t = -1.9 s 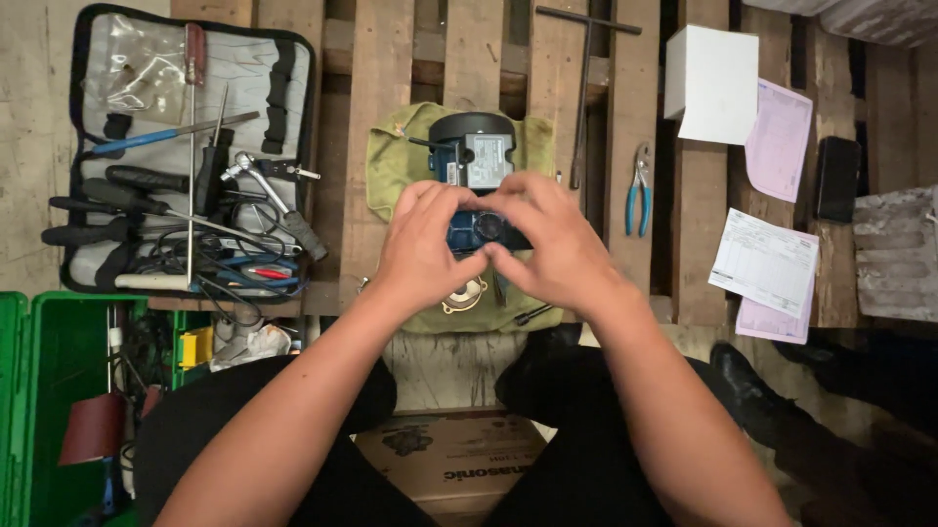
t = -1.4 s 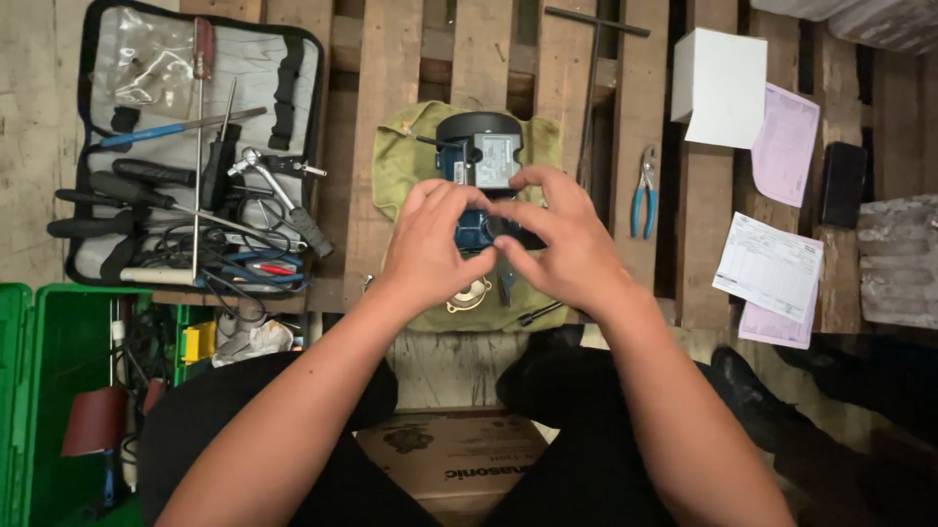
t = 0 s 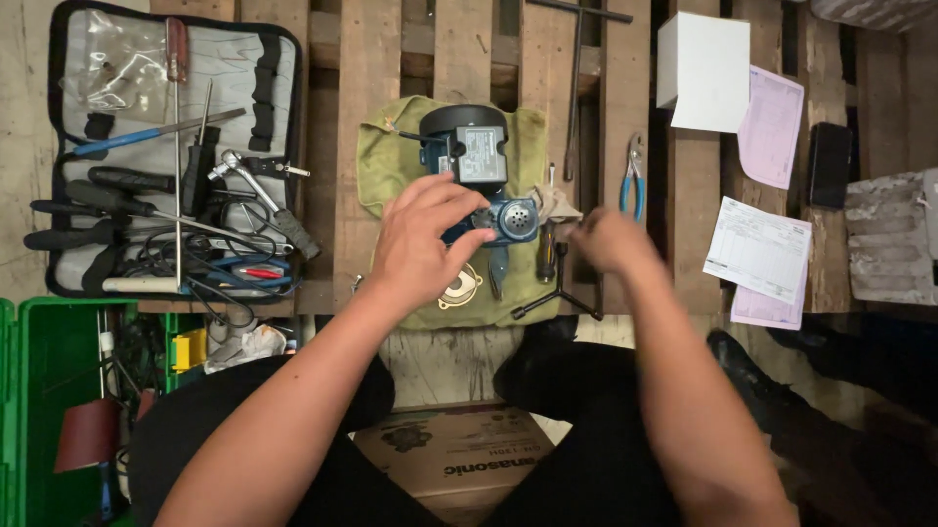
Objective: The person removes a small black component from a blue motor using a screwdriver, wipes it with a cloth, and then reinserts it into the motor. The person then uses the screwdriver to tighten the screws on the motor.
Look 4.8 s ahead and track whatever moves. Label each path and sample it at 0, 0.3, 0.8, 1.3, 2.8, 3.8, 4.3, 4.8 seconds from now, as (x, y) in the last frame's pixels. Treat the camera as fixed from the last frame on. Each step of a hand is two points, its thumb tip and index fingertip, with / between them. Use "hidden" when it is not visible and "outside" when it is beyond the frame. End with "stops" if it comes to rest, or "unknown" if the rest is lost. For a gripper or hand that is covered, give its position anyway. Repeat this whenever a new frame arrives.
black-handled flathead screwdriver: (547, 246) (546, 236) (593, 242) (633, 234) (534, 244) (519, 265) (514, 256) (492, 261)
left hand: (488, 235)/(489, 210) (495, 244)/(482, 203) (494, 237)/(484, 207) (485, 244)/(477, 202) (486, 239)/(482, 207) (482, 242)/(466, 187) (484, 238)/(475, 204) (463, 244)/(470, 182)
right hand: (574, 234)/(589, 236) (533, 252)/(561, 251) (583, 272)/(620, 282) (660, 281)/(669, 242) (565, 283)/(540, 236) (531, 310)/(535, 281) (529, 295)/(497, 236) (483, 318)/(487, 233)

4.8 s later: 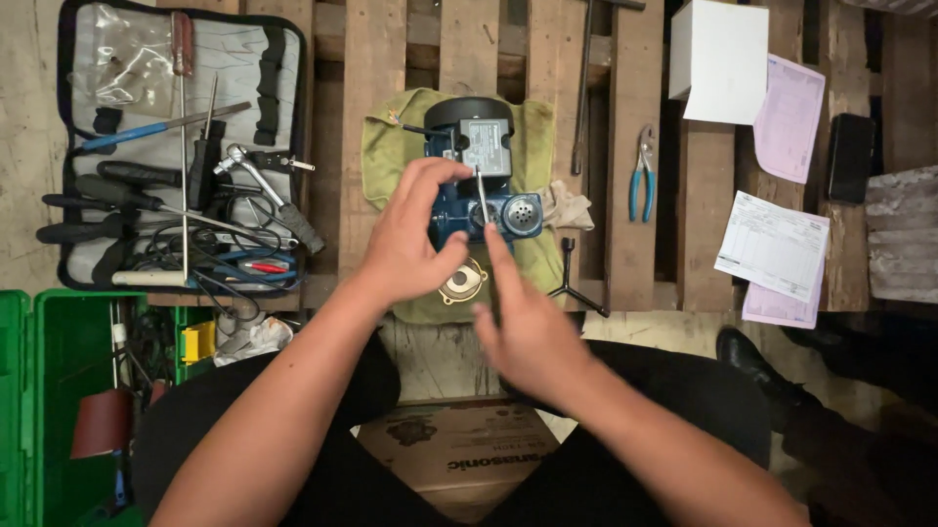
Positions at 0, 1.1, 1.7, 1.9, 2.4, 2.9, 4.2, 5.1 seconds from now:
black-handled flathead screwdriver: (491, 256) (542, 220) (542, 220) (540, 222) (489, 273) (548, 207) (527, 183) (531, 190)
left hand: (462, 238)/(469, 175) (463, 211)/(461, 210) (467, 214)/(465, 216) (463, 210)/(467, 209) (467, 202)/(470, 170) (467, 213)/(468, 211) (469, 233)/(470, 202) (471, 227)/(474, 204)
right hand: (482, 315)/(487, 227) (577, 251)/(552, 210) (570, 240)/(561, 211) (568, 244)/(557, 217) (479, 320)/(499, 304) (583, 215)/(560, 192) (540, 174)/(527, 163) (550, 182)/(540, 168)

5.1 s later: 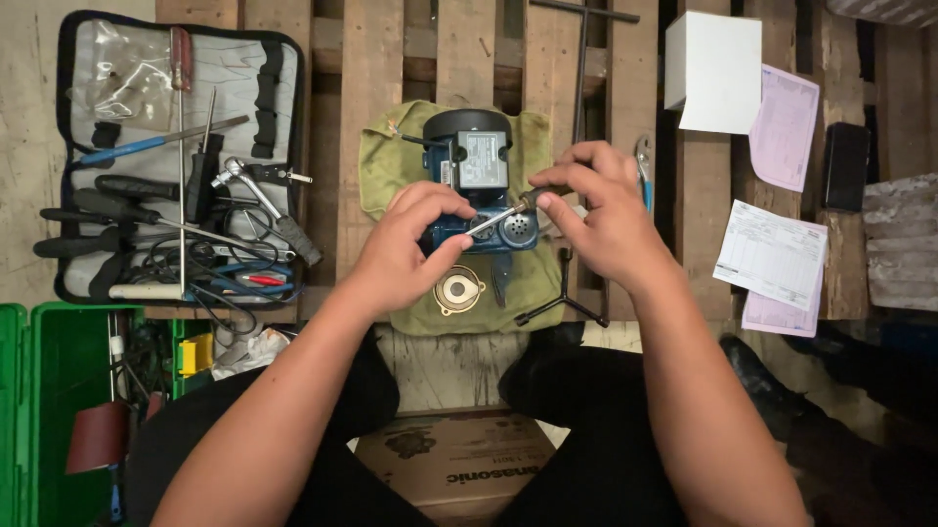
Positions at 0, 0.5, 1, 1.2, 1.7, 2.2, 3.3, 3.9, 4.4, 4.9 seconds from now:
black-handled flathead screwdriver: (526, 203) (530, 212) (534, 227) (534, 230) (594, 174) (532, 178) (478, 276) (466, 276) (472, 283) (537, 255)
left hand: (468, 240)/(470, 217) (468, 231)/(471, 213) (465, 229)/(473, 216) (463, 227)/(470, 217) (475, 248)/(476, 213) (476, 249)/(477, 214) (477, 236)/(472, 208) (462, 219)/(475, 208) (446, 238)/(471, 208) (449, 244)/(470, 187)
right hand: (544, 195)/(534, 182) (550, 211)/(542, 193) (557, 232)/(553, 219) (555, 239)/(551, 224) (584, 212)/(585, 219) (498, 229)/(535, 221) (479, 304)/(469, 267) (451, 296)/(446, 271) (457, 308)/(449, 278) (559, 286)/(550, 247)

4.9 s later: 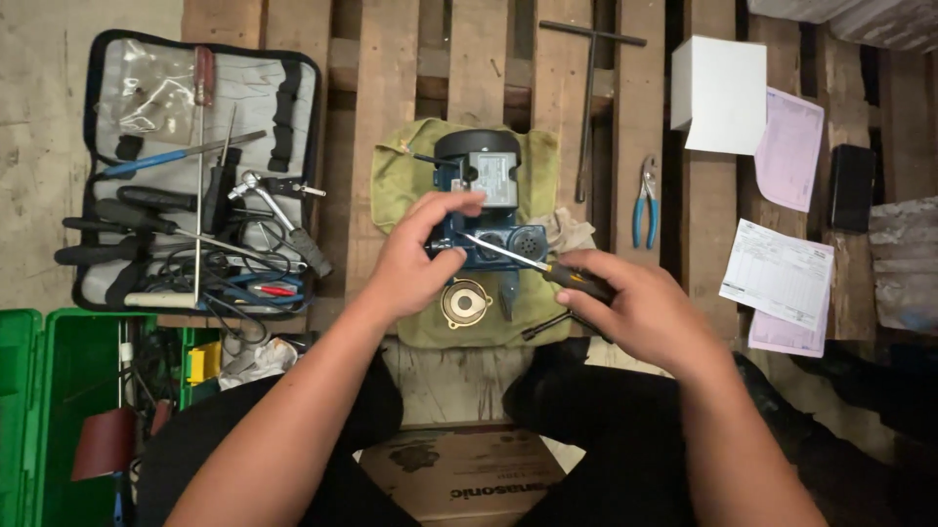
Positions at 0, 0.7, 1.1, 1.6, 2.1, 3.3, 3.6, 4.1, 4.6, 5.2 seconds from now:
black-handled flathead screwdriver: (547, 269) (538, 262) (537, 261) (525, 289) (482, 297) (477, 282) (477, 282) (498, 307) (560, 276) (532, 269)
left hand: (460, 257)/(482, 202) (474, 243)/(478, 241) (476, 243)/(476, 241) (477, 239)/(481, 221) (476, 237)/(484, 219) (446, 211)/(484, 210) (445, 208)/(481, 208) (460, 256)/(479, 217) (501, 268)/(472, 183) (473, 244)/(486, 241)
right hand: (568, 300)/(560, 262) (558, 283)/(567, 268) (553, 276)/(566, 267) (536, 321)/(545, 275) (470, 315)/(471, 295) (464, 280)/(451, 289) (459, 277)/(451, 283) (487, 322)/(469, 308) (565, 296)/(556, 270) (546, 274)/(552, 304)

